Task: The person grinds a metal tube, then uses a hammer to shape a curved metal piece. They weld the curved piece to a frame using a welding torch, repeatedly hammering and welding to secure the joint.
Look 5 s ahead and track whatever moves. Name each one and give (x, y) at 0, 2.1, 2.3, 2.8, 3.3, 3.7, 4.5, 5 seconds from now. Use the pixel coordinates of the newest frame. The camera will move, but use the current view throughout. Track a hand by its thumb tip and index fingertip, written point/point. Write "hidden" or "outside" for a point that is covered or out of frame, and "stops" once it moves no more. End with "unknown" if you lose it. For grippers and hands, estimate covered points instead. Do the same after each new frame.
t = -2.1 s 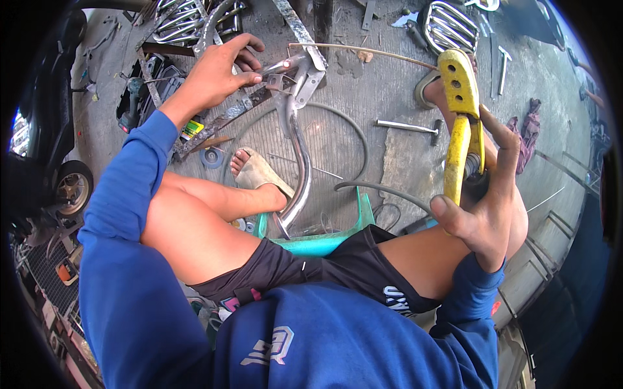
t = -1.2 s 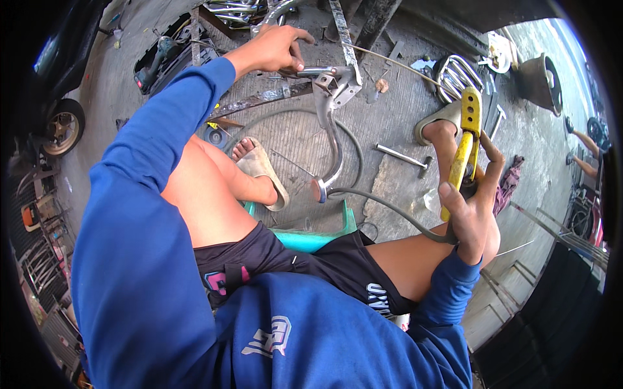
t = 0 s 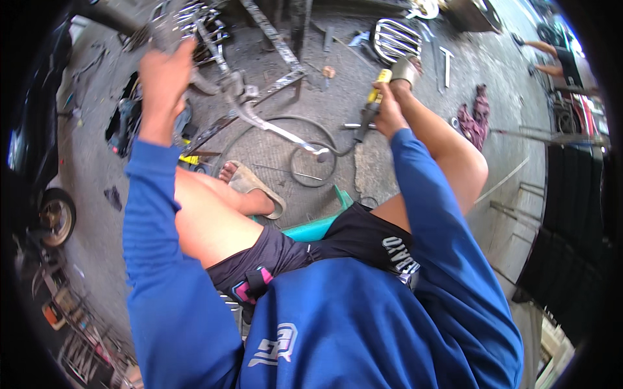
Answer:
curved metal tube assembly: (229, 86) (225, 88) (223, 87) (228, 86) (235, 84) (242, 92) (233, 90) (262, 87)
yellow welding electrode holder: (376, 95) (350, 105) stops
steel hammer: (358, 126) (280, 98) (295, 85) (257, 98) (288, 92) (282, 112) (277, 121) (296, 104)
left hand: (192, 39)/(189, 43) (188, 44)/(190, 49) (181, 44)/(178, 44) (184, 48)/(187, 53) (176, 44)/(179, 54) (180, 58)/(191, 70) (182, 55)/(196, 66) (204, 82)/(210, 88)
right hand: (374, 84)/(370, 90) (279, 114)/(278, 141) (275, 99)/(268, 131) (261, 104)/(258, 138) (285, 108)/(282, 141) (277, 140)/(284, 160) (272, 141)/(273, 157) (291, 126)/(304, 142)

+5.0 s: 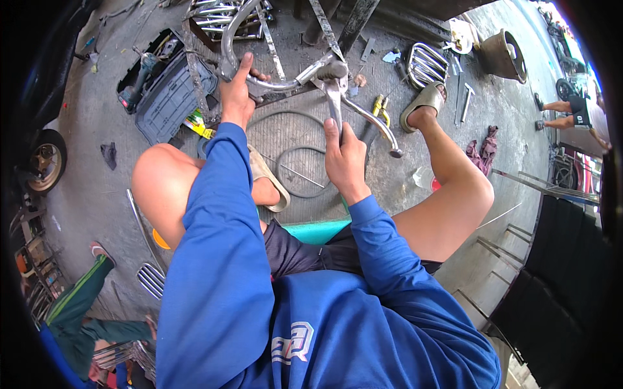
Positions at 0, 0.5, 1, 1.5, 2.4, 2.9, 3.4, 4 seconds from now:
curved metal tube assembly: (305, 77) (303, 77) (298, 77) (301, 82) (295, 77) (306, 70) (348, 103) (291, 93)
steel hammer: (334, 102) (337, 103) (320, 96) (333, 94) (325, 92) (336, 90) (398, 142) (366, 175)
left hand: (248, 54)/(251, 62) (251, 54)/(251, 60) (248, 55)/(245, 59) (281, 49)/(274, 52) (251, 53)/(248, 61) (249, 50)/(250, 60) (264, 113)/(274, 130) (248, 151)/(261, 147)
right hand: (331, 122)/(336, 141) (319, 119)/(328, 131) (317, 113)/(327, 127) (332, 112)/(340, 131) (318, 109)/(327, 123) (328, 109)/(329, 127) (388, 168)/(362, 170) (361, 202)/(359, 205)

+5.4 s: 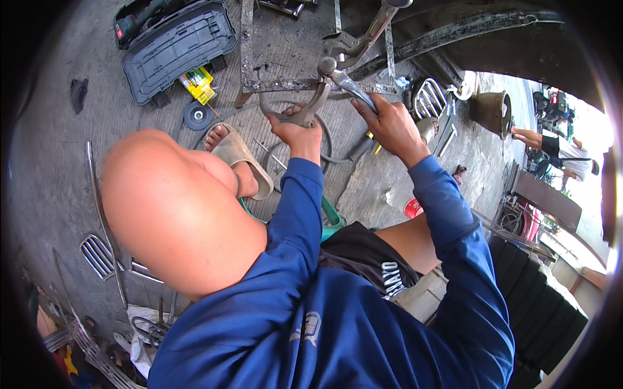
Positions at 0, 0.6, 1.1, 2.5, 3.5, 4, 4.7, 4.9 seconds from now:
curved metal tube assembly: (336, 53) (327, 84) (342, 59) (393, 136) (398, 92) (369, 101) (373, 96) (371, 86)
steel hammer: (350, 88) (367, 92) (360, 99) (459, 148) (429, 144) (405, 109) (405, 113) (436, 121)
left hand: (263, 113)/(283, 110) (268, 114)/(282, 103) (270, 114)/(287, 106) (340, 139)/(351, 144) (368, 70)/(358, 84) (357, 63)/(348, 82) (353, 44)/(344, 68) (331, 38)/(325, 63)
right hand: (354, 104)/(371, 108) (363, 111)/(375, 112) (361, 115)/(378, 123) (437, 156)/(421, 165) (411, 159)/(400, 167) (404, 117)/(400, 106) (399, 122)/(397, 125) (408, 135)/(392, 145)

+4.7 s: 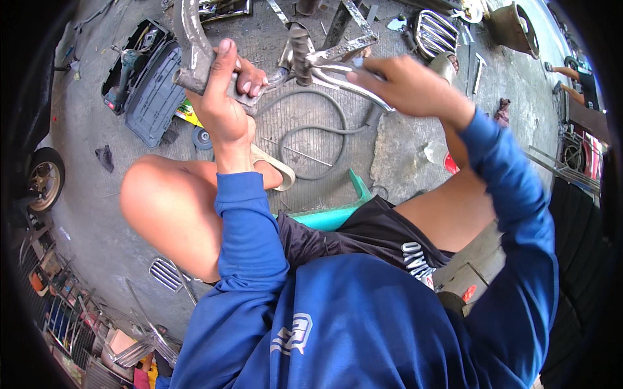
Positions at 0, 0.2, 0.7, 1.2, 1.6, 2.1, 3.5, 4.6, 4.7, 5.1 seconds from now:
curved metal tube assembly: (280, 71) (284, 60) (272, 64) (279, 60) (288, 57) (294, 58) (284, 36) (286, 34) (283, 32) (288, 37)
yellow welding electrode holder: (375, 111) (375, 111) (375, 111) (375, 111) (375, 111) (375, 111) (418, 85) (435, 58) (428, 59) (425, 57)
steel hammer: (329, 68) (376, 57) (404, 49) (329, 63) (344, 64) (344, 57) (332, 145) stops
left hand: (218, 45)/(232, 67) (203, 52)/(217, 72) (190, 62)/(203, 79) (204, 54)/(214, 71) (211, 54)/(221, 68) (230, 52)/(239, 65) (190, 57)/(208, 64) (262, 22)/(264, 37) (253, 21)/(256, 38) (237, 19)/(243, 40)
right hand: (351, 77)/(364, 78) (370, 86)/(365, 104) (352, 82)/(356, 89) (333, 87)/(350, 98) (356, 85)/(372, 103) (354, 81)/(361, 99) (392, 109)/(398, 110) (411, 103)/(458, 52) (408, 105)/(452, 51) (406, 105)/(449, 44)

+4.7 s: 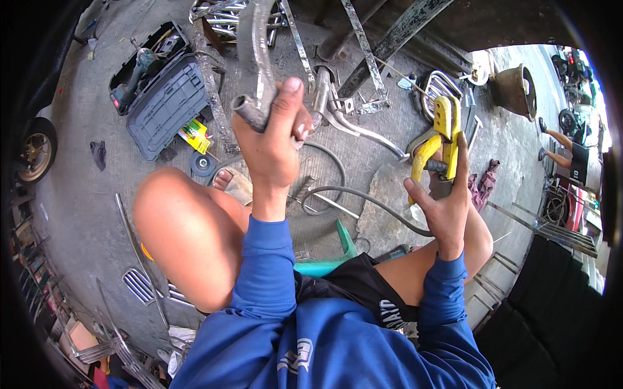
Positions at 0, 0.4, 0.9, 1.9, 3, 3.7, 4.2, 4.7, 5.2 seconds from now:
yellow welding electrode holder: (440, 146) (438, 146) (438, 142) (450, 140) (460, 201) (474, 198) (461, 196) (472, 191) (458, 192)
left hand: (292, 82)/(290, 100) (276, 74)/(276, 97) (264, 74)/(265, 97) (257, 74)/(259, 98) (260, 68)/(266, 90) (255, 73)/(258, 92) (251, 76)/(252, 83) (246, 76)/(251, 88) (254, 77)/(255, 78)
right hand: (410, 182)/(461, 135) (409, 183)/(461, 131) (408, 177)/(457, 123) (415, 170)/(461, 123) (438, 262)/(475, 181) (451, 259)/(481, 181) (445, 260)/(477, 176) (453, 252)/(478, 177) (444, 256)/(473, 172)

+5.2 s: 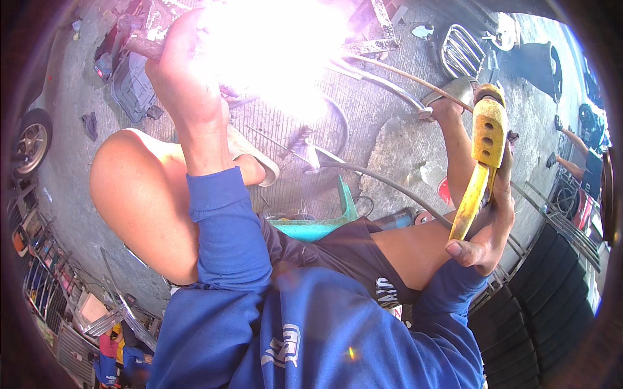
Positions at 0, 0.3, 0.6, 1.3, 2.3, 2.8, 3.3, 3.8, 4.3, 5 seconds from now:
curved metal tube assembly: (294, 44) (293, 36) (287, 38) (278, 245) outside outside (139, 6) (307, 42) (308, 44) (302, 34)
yellow welding electrode holder: (484, 163) (506, 163) (508, 158) (448, 93) (389, 96) stops
steel hammer: (323, 153) (323, 153) (323, 153) (323, 153) (323, 153) (325, 151) (340, 147) (400, 177) (406, 108) (350, 38)
left hand: (202, 12)/(209, 14) (199, 10)/(208, 12) (184, 7)/(196, 21) (325, 281)/(296, 286) unknown
right hand: (455, 248)/(501, 140) (470, 235)/(516, 145) (484, 183)/(512, 141) (431, 122)/(451, 96) (336, 125)/(345, 116) (314, 143)/(317, 139) (335, 155)/(344, 151) (378, 170)/(381, 166) (402, 135)/(403, 137) (342, 47)/(361, 64)

